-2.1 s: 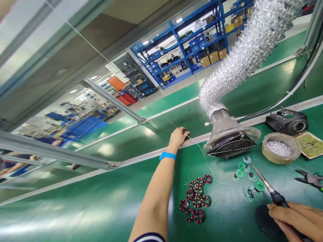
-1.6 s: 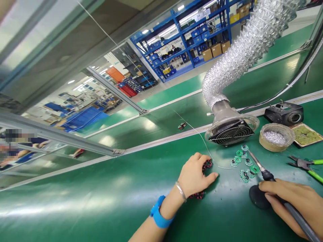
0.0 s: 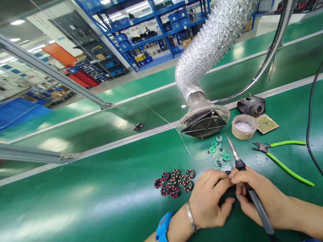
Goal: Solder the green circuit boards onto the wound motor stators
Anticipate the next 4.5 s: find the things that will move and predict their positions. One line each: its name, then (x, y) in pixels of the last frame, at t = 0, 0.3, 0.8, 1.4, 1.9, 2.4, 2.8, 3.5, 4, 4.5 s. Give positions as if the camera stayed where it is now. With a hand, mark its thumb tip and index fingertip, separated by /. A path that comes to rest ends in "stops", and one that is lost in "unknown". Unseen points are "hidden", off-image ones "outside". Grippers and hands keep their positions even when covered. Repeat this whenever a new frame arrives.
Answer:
soldering iron: (251, 190) (257, 177) (246, 182) (247, 180) (249, 184) (257, 177) (244, 191) (249, 192) (250, 200) (271, 203)
round green circuit board: (218, 163) (218, 163) (218, 163) (218, 163) (217, 163) (233, 180) (226, 184) (227, 181) stops
left hand: (231, 198)/(236, 185) (227, 189)/(235, 194) (219, 183)/(227, 182) (213, 168)/(216, 160) (213, 167)/(216, 167) (226, 189)/(239, 186) (218, 199)/(226, 201) (229, 185)/(226, 187) (222, 185)/(224, 187) (221, 186)/(224, 189)
right hand: (244, 193)/(232, 185) (246, 179)/(238, 171) (234, 185)/(228, 178) (235, 185)/(229, 177) (235, 176)/(228, 175) (241, 171)/(235, 168) (232, 188)/(224, 187) (236, 187)/(224, 183) (240, 194)/(224, 191) (258, 201)/(240, 186)

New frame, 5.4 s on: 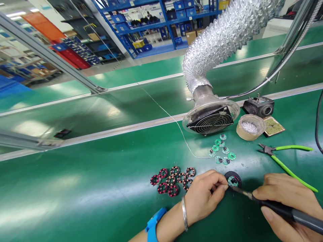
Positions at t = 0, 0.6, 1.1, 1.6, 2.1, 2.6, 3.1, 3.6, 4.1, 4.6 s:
soldering iron: (283, 210) (285, 209) (281, 208) (285, 207) (294, 203) (295, 216) (287, 213) (285, 212) (295, 204) (259, 189)
solder wire: (177, 122) (177, 122) (177, 122) (177, 122) (177, 123) (174, 145) (179, 142) (181, 142) (179, 135) (183, 133)
left hand: (223, 187)/(226, 191) (224, 186)/(226, 190) (223, 186)/(227, 190) (224, 186)/(227, 190) (202, 160)/(205, 160) (217, 191)/(223, 194) (221, 191)/(224, 194) (220, 190)/(225, 193) (219, 192)/(221, 183) (225, 185)/(232, 179)
right hand: (265, 202)/(255, 204) (266, 202)/(257, 203) (265, 203)/(254, 203) (273, 200)/(262, 199) (274, 198)/(265, 191) (275, 210)/(262, 206) (270, 206)/(256, 203) (269, 205)/(254, 201) (276, 198)/(266, 191) (242, 178)/(233, 172)

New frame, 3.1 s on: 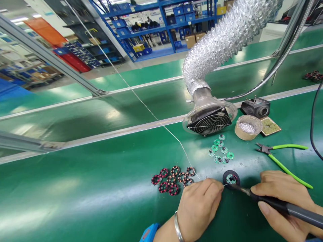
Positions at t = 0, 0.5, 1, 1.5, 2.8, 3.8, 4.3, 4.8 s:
soldering iron: (280, 205) (279, 204) (288, 197) (256, 185) (255, 187) (263, 186) (287, 192) (291, 187)
round green circuit board: (231, 179) (231, 179) (231, 179) (229, 176) (231, 176) (238, 175) (248, 170) (247, 168)
solder wire: (179, 142) (181, 141) (179, 136) (183, 133) (185, 129) (185, 129) (196, 134) (187, 136)
left hand: (220, 189)/(223, 191) (219, 188)/(224, 190) (218, 190)/(220, 181) (224, 183)/(231, 177) (224, 188)/(219, 171) (210, 179)/(220, 183) (244, 176)/(247, 173) (236, 170)/(238, 173)
right hand: (265, 200)/(252, 197) (264, 199)/(251, 196) (271, 193)/(262, 186) (240, 176)/(231, 170) (239, 177)/(232, 175) (247, 178)/(237, 170) (260, 181)/(262, 180) (267, 172)/(264, 166)

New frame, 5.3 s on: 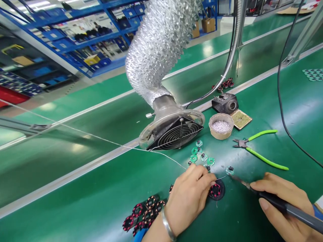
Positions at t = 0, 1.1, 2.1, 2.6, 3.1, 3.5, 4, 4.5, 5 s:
soldering iron: (279, 203) (276, 200) (278, 200) (281, 199) (277, 165) (281, 163) (249, 178) (240, 193) (230, 204)
solder wire: (161, 154) (164, 154) (155, 158) (153, 158) (126, 152) stops
left hand: (211, 180)/(217, 182) (212, 179)/(218, 180) (207, 180)/(212, 181) (203, 178)/(209, 179) (190, 203)/(192, 193) (199, 205)/(204, 197) (212, 198)/(219, 192) (207, 205)/(210, 199) (205, 199)/(209, 203)
right hand: (264, 198)/(252, 189) (261, 195)/(251, 186) (263, 196)/(252, 188) (266, 197)/(254, 188) (253, 154)/(246, 141) (260, 157)/(253, 145) (235, 176)/(227, 177) (226, 193)/(214, 189) (217, 197)/(201, 198)

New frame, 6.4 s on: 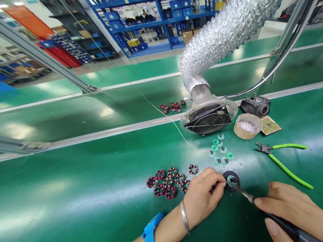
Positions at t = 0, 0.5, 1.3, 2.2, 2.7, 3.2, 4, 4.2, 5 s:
soldering iron: (280, 222) (277, 221) (259, 193) (253, 187) (251, 187) (250, 187) (251, 191) (250, 196) (260, 196)
left hand: (221, 183)/(226, 187) (221, 183)/(225, 186) (219, 185)/(225, 187) (228, 191)/(231, 193) (225, 189)/(227, 192) (221, 185)/(226, 191) (235, 183)/(225, 185) (236, 184)/(225, 185) (230, 180)/(223, 187)
right hand: (272, 218)/(259, 210) (267, 210)/(256, 209) (244, 187)/(231, 179) (240, 184)/(228, 177) (239, 185)/(227, 178) (236, 186)/(224, 178) (239, 189)/(225, 182) (238, 188)/(224, 191) (247, 189)/(231, 182)

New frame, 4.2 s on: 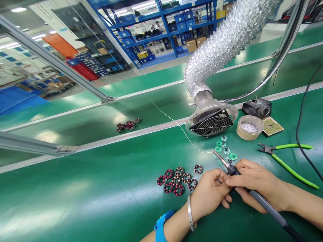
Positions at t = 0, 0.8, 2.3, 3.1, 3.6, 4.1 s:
soldering iron: (251, 192) (261, 192) (277, 191) (263, 183) (252, 186) (253, 186)
left hand: (239, 182)/(228, 183) (233, 179)/(227, 186) (229, 183)/(228, 185) (239, 188)/(236, 179) (231, 188)/(229, 185) (232, 187)/(233, 192)
right hand: (241, 185)/(227, 187) (248, 186)/(233, 178) (265, 190)/(254, 187) (248, 181)/(241, 174) (240, 185)/(231, 176) (243, 185)/(233, 175)

